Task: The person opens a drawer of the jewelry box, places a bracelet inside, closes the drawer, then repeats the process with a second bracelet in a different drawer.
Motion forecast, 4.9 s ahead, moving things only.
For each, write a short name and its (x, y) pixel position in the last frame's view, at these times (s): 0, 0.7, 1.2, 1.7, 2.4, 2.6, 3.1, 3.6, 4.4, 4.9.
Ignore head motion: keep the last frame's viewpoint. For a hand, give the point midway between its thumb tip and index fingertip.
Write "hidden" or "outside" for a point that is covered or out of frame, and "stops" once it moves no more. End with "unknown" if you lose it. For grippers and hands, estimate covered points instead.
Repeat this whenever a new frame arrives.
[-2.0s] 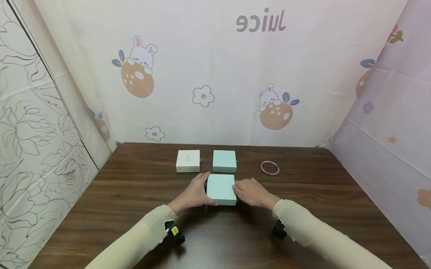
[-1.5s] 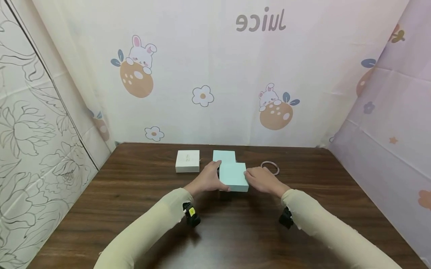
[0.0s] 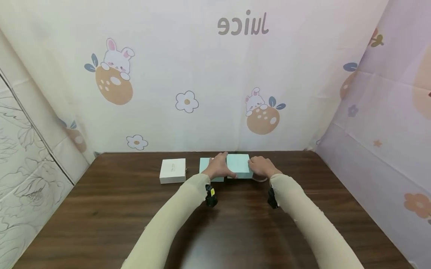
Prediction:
left hand: (240, 163) (238, 166) (238, 167) (238, 167) (196, 158) (185, 162) (173, 171) (174, 170) stops
right hand: (257, 164) (255, 167) (255, 167) (255, 167) (247, 159) (239, 160) (211, 167) (195, 171) (190, 172) (193, 175)

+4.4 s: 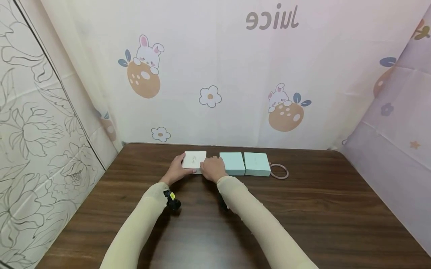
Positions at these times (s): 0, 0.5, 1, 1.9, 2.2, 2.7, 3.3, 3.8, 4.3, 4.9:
white jewelry box with sliding drawer: (194, 161) (197, 163) (205, 172) (227, 195) (229, 200) stops
left hand: (196, 161) (199, 162) (208, 174) (230, 197) stops
right hand: (211, 166) (215, 168) (224, 179) (247, 204) (251, 210) (252, 210) (254, 204) (252, 204) (252, 204) (257, 204)

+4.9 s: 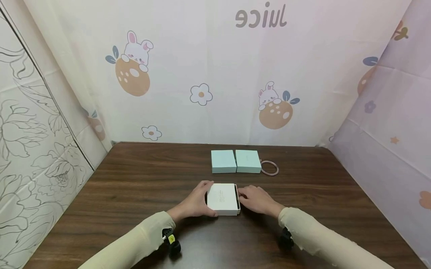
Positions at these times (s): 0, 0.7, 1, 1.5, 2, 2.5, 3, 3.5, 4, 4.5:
right hand: (248, 200) (249, 201) (249, 201) (250, 201) (253, 201) (258, 201) (261, 202) (262, 202) (266, 202) (279, 191)

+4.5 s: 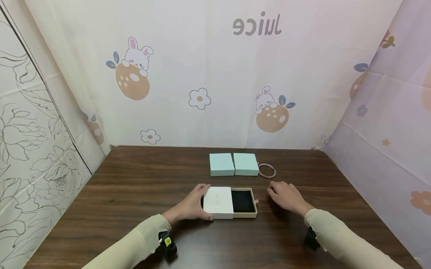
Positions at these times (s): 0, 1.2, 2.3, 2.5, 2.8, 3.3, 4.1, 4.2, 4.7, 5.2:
pale pink bangle bracelet: (267, 170) (267, 171) (267, 171) (268, 172) (268, 174) (271, 175) (260, 185) (258, 187) (248, 194) (243, 197)
right hand: (276, 193) (283, 175) (284, 178) (284, 177) (285, 179) (289, 180) (276, 187) (274, 189) (266, 194) (261, 196)

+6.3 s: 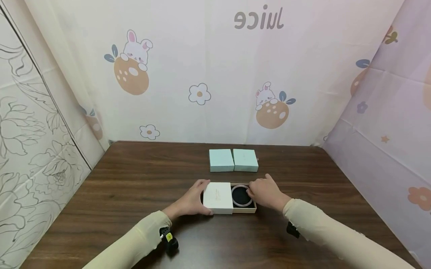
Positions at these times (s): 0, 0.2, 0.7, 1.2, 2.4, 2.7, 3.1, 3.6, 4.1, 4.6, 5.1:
right hand: (259, 194) (259, 194) (261, 193) (263, 197) (259, 200) (257, 199) (253, 199) (250, 199) (247, 199) (242, 198) (238, 198)

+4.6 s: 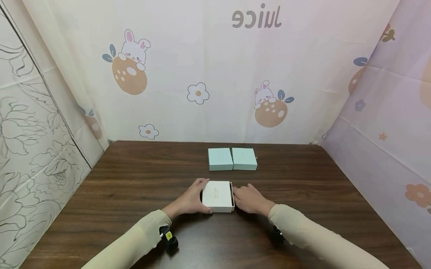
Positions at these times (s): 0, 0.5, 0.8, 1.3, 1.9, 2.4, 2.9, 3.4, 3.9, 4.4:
white jewelry box with sliding drawer: (218, 196) (217, 195) (216, 195) (215, 194) (204, 183) (195, 168) (191, 160) (192, 159) (191, 160) hidden
left hand: (218, 195) (217, 195) (217, 195) (214, 193) (204, 182) (196, 169) (191, 161) stops
right hand: (240, 196) (237, 197) (239, 197) (236, 195) (225, 184) (214, 169) (210, 160) stops

